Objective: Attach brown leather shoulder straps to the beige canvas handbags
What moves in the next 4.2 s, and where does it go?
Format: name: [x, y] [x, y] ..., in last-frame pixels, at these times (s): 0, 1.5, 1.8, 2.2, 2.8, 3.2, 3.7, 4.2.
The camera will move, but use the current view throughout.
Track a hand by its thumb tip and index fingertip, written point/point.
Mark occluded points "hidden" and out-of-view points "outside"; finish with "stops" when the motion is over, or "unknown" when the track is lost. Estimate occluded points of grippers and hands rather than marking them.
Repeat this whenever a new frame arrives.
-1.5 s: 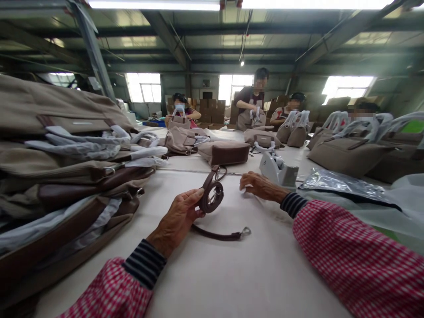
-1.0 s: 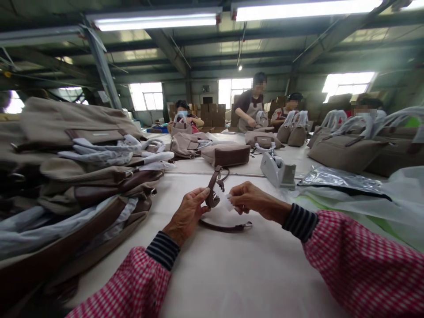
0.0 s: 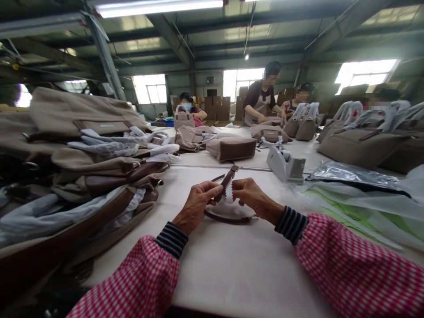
coiled brown leather strap: [223, 188] [234, 200] [233, 204] [232, 205] stops
white wrapping strip: [229, 192] [244, 202] [239, 197] [238, 194] [228, 198] [229, 199] stops
long brown strap with metal clasp: [211, 216] [211, 216] [211, 216] [211, 216] [214, 221] [210, 229] [213, 227] [213, 227]
left hand: [224, 188]/[223, 193] [236, 209]/[236, 211] [233, 209]/[236, 210] [233, 200]/[232, 197] [226, 190]/[224, 195] [227, 189]/[223, 193] [228, 188]/[225, 196] [232, 192]/[226, 195]
right hand: [231, 196]/[230, 197] [247, 206]/[243, 209] [234, 197]/[239, 205] [235, 192]/[237, 198] [232, 194]/[238, 202] [230, 198]/[235, 203] [226, 195]/[233, 204] [228, 195]/[233, 202]

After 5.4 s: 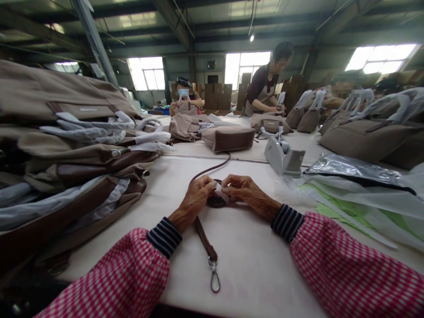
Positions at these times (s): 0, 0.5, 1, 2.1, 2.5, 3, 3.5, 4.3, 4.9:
coiled brown leather strap: [216, 196] [212, 190] [217, 193] [216, 185] [218, 186] [215, 188] [215, 188] [221, 199] [242, 207]
beige canvas handbag: [76, 155] [76, 155] [76, 155] [76, 155] [76, 155] [76, 155] [115, 164] [188, 179] [189, 195]
left hand: [219, 182]/[216, 188] [211, 175]/[206, 183] [223, 185]/[220, 186] [220, 198]/[223, 199] [224, 201]/[220, 197] [173, 175]/[174, 178] unknown
right hand: [221, 190]/[224, 191] [228, 209]/[233, 209] [218, 195]/[219, 198] [216, 199]/[213, 202] [224, 203]/[225, 200] [227, 204]/[225, 203] [230, 204]/[225, 204] [234, 201]/[233, 211] [260, 204]/[261, 211]

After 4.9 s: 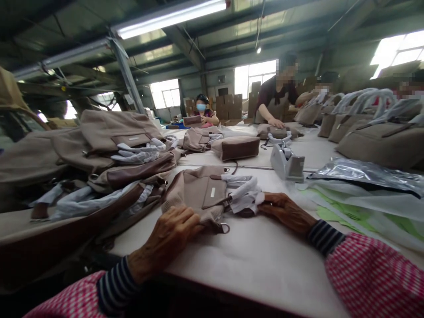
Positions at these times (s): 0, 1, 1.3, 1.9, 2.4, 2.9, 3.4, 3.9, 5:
coiled brown leather strap: [246, 210] [244, 210] [245, 213] [242, 210] [254, 189] stops
white wrapping strip: hidden hidden [244, 203] hidden hidden hidden hidden hidden [266, 190]
beige canvas handbag: [197, 196] [192, 194] [197, 197] [200, 220] [183, 240] [198, 232] [193, 230] [191, 233] [190, 235]
left hand: [200, 225]/[196, 230] [229, 203]/[230, 194] [219, 180]/[215, 179] [189, 207]/[183, 207] [212, 205]/[232, 199] [222, 187]/[225, 190] [221, 175]/[219, 181] [218, 172]/[217, 179] [218, 188]/[224, 183]
right hand: [258, 205]/[260, 212] [249, 215]/[252, 211] [249, 206]/[256, 215] [238, 199]/[235, 196] [220, 229]/[214, 218] [230, 206]/[226, 207] [225, 190]/[220, 185] [224, 183]/[227, 189] [222, 232]/[213, 229]

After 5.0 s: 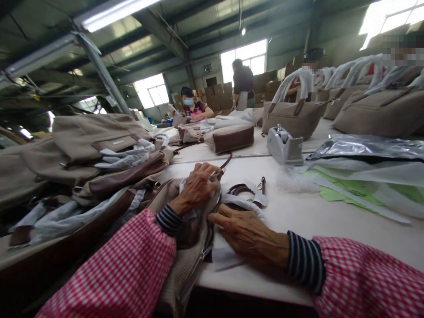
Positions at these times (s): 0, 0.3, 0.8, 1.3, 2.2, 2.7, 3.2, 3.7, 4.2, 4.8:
beige canvas handbag: [189, 237] [175, 243] [200, 228] [200, 230] [183, 258] [187, 256] [191, 257] [187, 257] [193, 255] [192, 255]
left hand: [215, 182]/[220, 176] [197, 213]/[218, 216] [218, 200]/[232, 198] [217, 203]/[229, 206] [191, 205]/[201, 210] [194, 203]/[198, 208] [212, 207]/[212, 209] [207, 208]/[208, 211] unknown
right hand: [224, 227]/[214, 226] [225, 227]/[216, 228] [238, 203]/[232, 199] [240, 202]/[233, 197] [229, 225]/[224, 228] [223, 224]/[220, 223] unknown

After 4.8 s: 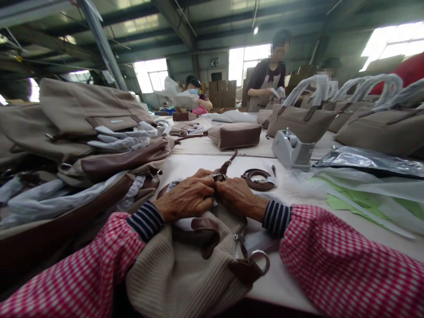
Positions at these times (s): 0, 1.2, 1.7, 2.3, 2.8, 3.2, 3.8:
beige canvas handbag: [192, 252] [193, 246] [192, 245] [192, 244] [194, 235] [198, 259] [241, 234]
left hand: [213, 198]/[210, 206] [212, 196]/[208, 204] [212, 195]/[208, 204] [214, 193]/[210, 202] [214, 191]/[211, 200] [221, 198]/[222, 205] [249, 217]/[243, 221]
right hand: [220, 191]/[221, 194] [220, 191]/[220, 191] [219, 192]/[218, 192] [220, 194]/[219, 195] [220, 201]/[218, 201] [232, 233]/[238, 236] [254, 225]/[258, 225]

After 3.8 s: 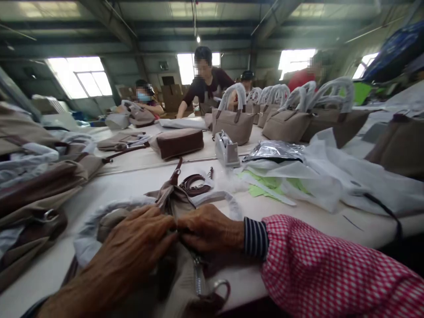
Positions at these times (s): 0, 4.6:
beige canvas handbag: [166, 256] [133, 257]
left hand: [174, 234]/[172, 239] [142, 229]/[140, 241]
right hand: [182, 240]/[185, 238] [244, 201]/[245, 205]

